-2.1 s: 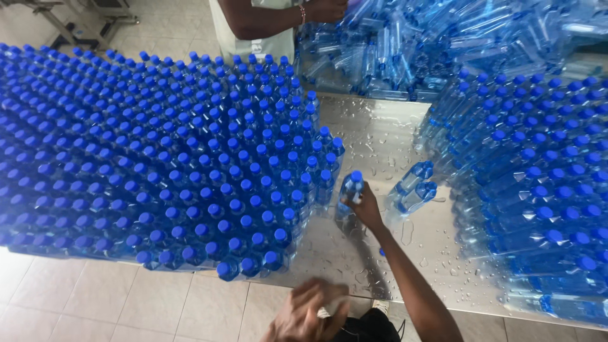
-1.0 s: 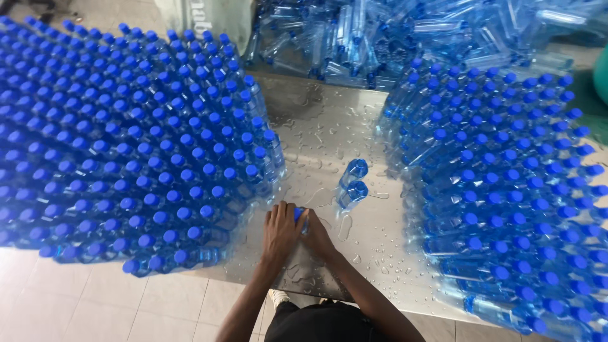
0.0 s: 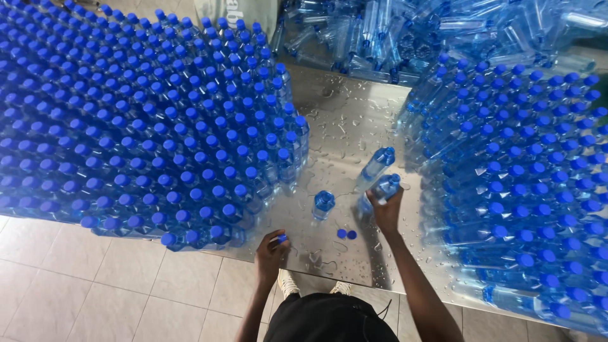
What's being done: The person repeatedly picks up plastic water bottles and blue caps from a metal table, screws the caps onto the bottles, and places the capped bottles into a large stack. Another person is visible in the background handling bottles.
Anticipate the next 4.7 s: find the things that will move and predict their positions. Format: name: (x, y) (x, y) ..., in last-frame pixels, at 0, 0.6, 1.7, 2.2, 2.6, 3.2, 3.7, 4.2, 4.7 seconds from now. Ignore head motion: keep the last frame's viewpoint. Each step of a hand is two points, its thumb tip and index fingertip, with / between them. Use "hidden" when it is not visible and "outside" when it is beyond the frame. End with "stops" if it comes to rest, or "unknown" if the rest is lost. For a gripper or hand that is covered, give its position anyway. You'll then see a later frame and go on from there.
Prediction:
clear blue plastic water bottle: (323, 206) (323, 206) (323, 206) (325, 207) (325, 207) (318, 207) (326, 208) (332, 204) (309, 228)
blue bottle cap: (282, 238) (292, 226) (294, 226) (328, 200) (327, 200) (329, 199) (330, 199) (335, 197) (320, 220)
uncapped clear blue water bottle: (380, 193) (361, 209) (359, 212) (376, 195) (377, 189) stops
left hand: (287, 243)/(283, 233) (295, 229)/(292, 218) (298, 230)/(293, 217) (333, 203)/(330, 190) (330, 204)/(328, 189) (335, 208)/(326, 192) (341, 224)/(320, 184) (341, 215)/(333, 194) (315, 250)/(315, 214)
right hand: (368, 192)/(390, 182) (354, 224)/(368, 198) (355, 230)/(365, 200) (359, 198)/(384, 186) (359, 190)/(387, 179) (328, 196)/(324, 189) (328, 201)/(329, 189) (342, 208)/(338, 194) (318, 227)/(324, 209)

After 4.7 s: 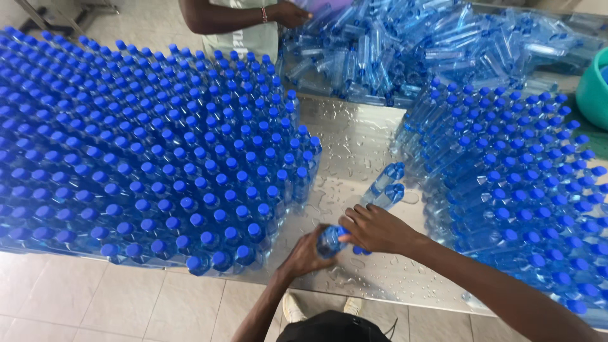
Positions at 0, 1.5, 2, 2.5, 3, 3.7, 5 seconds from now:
clear blue plastic water bottle: (329, 242) (401, 285) (428, 281) (471, 262) hidden hidden hidden
blue bottle cap: (342, 233) (445, 283) (466, 282) (490, 260) hidden hidden hidden
clear blue plastic water bottle: hidden hidden hidden hidden hidden (305, 211) (348, 251)
left hand: (338, 263)/(334, 228) (431, 302)/(430, 279) (442, 296)/(442, 264) (448, 282)/(437, 245) (338, 262)/(321, 245) (304, 259)/(289, 235) (356, 266)/(356, 235)
right hand: (341, 240)/(344, 222) (441, 281)/(442, 273) (459, 273)/(461, 280) (482, 260)/(485, 253) (387, 239)/(388, 224) (296, 218)/(311, 197) (364, 256)/(372, 248)

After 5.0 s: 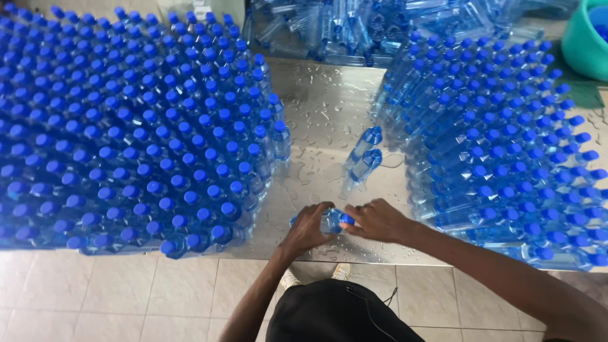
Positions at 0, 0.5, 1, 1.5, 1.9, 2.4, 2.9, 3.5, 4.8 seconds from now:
clear blue plastic water bottle: (328, 221) (344, 247) (358, 263) (419, 256) (469, 254) (486, 241) (482, 244) hidden hidden
clear blue plastic water bottle: hidden hidden hidden hidden hidden hidden hidden (279, 144) (309, 197)
left hand: (336, 236)/(336, 205) (361, 265)/(373, 233) (377, 287)/(389, 264) (425, 266)/(440, 251) (468, 273)/(467, 238) (339, 255)/(339, 245) (311, 251)/(312, 237) (245, 238)/(233, 218) (309, 173)/(303, 178)
right hand: (343, 225)/(352, 217) (375, 241)/(384, 236) (391, 273)/(400, 259) (460, 255)/(462, 278) (481, 257)/(489, 250) (492, 238)/(508, 240) (489, 230)/(511, 234) (271, 151)/(283, 133) (296, 203)/(306, 174)

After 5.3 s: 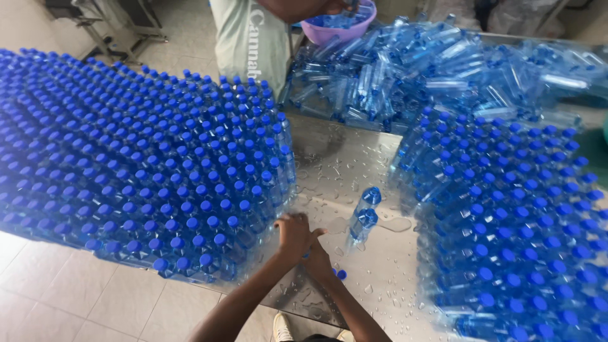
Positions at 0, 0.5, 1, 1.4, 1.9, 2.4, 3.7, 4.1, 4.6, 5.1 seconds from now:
uncapped clear blue water bottle: (362, 226) (362, 226) (362, 226) (364, 226) (365, 229) (344, 247) (337, 248) (336, 248) (335, 248) (357, 239)
blue bottle cap: hidden (304, 236) (272, 241) (286, 274) (288, 276) (285, 269) (281, 271) (281, 271) (281, 266) (305, 238)
left hand: (324, 233)/(301, 230) (300, 237)/(303, 235) (278, 245)/(277, 234) (290, 277)/(288, 266) (292, 279)/(290, 268) (287, 275)/(286, 264) (284, 277)/(283, 265) (284, 275)/(283, 264) (284, 271)/(282, 259) (310, 242)/(306, 231)
right hand: (296, 253)/(303, 238) (294, 254)/(303, 235) (347, 259)/(373, 250) (354, 232)/(377, 227) (355, 226)/(371, 217) (337, 265)/(348, 239) (338, 268)/(344, 236) (337, 267)/(343, 237) (334, 266)/(341, 237) (341, 246)/(365, 228)

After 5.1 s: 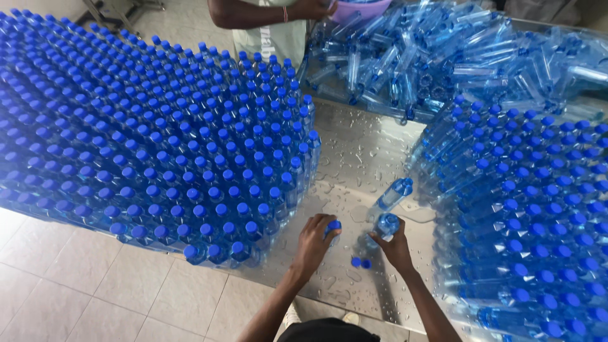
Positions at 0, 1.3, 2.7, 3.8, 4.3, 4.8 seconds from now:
clear blue plastic water bottle: (331, 233) (332, 231) (349, 267) (411, 308) (437, 334) (486, 309)
blue bottle cap: (334, 225) (335, 221) (367, 259) (434, 310) outside (507, 320)
left hand: (340, 230)/(335, 218) (348, 241)/(330, 210) (353, 285)/(359, 250) (417, 329)/(425, 300) outside/(469, 335) (492, 298)/(507, 294)
right hand: (367, 234)/(391, 217) (334, 222)/(332, 216) (357, 262)/(371, 257) (423, 310)/(440, 307) outside (499, 325)/(508, 314)

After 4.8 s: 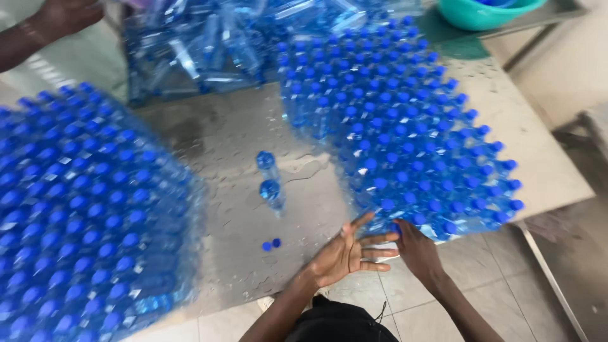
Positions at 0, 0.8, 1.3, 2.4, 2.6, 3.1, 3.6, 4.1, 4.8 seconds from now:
clear blue plastic water bottle: hidden (170, 215) (178, 221) (249, 239) (236, 241) (221, 255) (229, 268) (243, 271) (264, 285)
left hand: (349, 231)/(373, 214) (171, 305)/(184, 292) (178, 312)/(187, 304) (236, 269)/(234, 257) (254, 263)/(217, 231) (238, 264)/(222, 235) (237, 285)/(231, 249) (249, 293)/(247, 255) (272, 304)/(288, 271)
right hand: (391, 236)/(396, 222) (176, 226)/(165, 206) (173, 233)/(182, 204) (236, 236)/(243, 216) (229, 251)/(236, 217) (229, 259)/(217, 233) (237, 249)/(265, 257) (253, 261)/(269, 249) (287, 285)/(297, 261)

